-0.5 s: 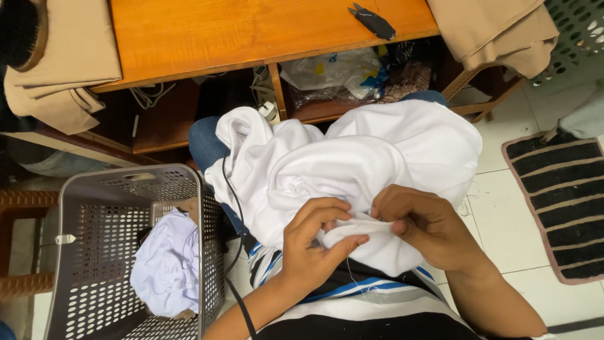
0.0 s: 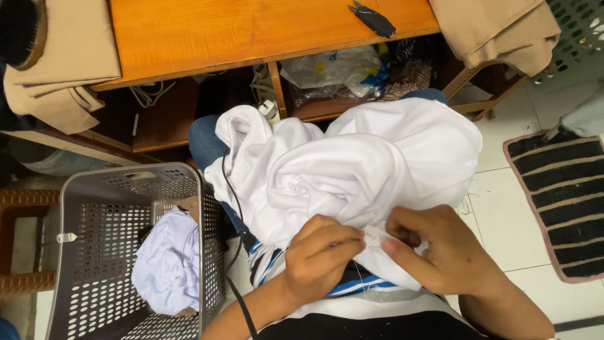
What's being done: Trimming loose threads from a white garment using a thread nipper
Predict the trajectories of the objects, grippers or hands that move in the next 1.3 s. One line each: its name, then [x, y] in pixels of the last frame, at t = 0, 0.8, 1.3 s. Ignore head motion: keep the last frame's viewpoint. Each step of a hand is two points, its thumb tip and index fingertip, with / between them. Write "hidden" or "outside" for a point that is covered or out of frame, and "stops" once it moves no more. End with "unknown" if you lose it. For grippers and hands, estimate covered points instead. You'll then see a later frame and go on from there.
left hand: [354, 241]/[363, 243] [369, 235]/[366, 226] [348, 236]/[352, 233]
right hand: [384, 241]/[404, 249] [380, 243]/[379, 245] [355, 230]/[358, 242]

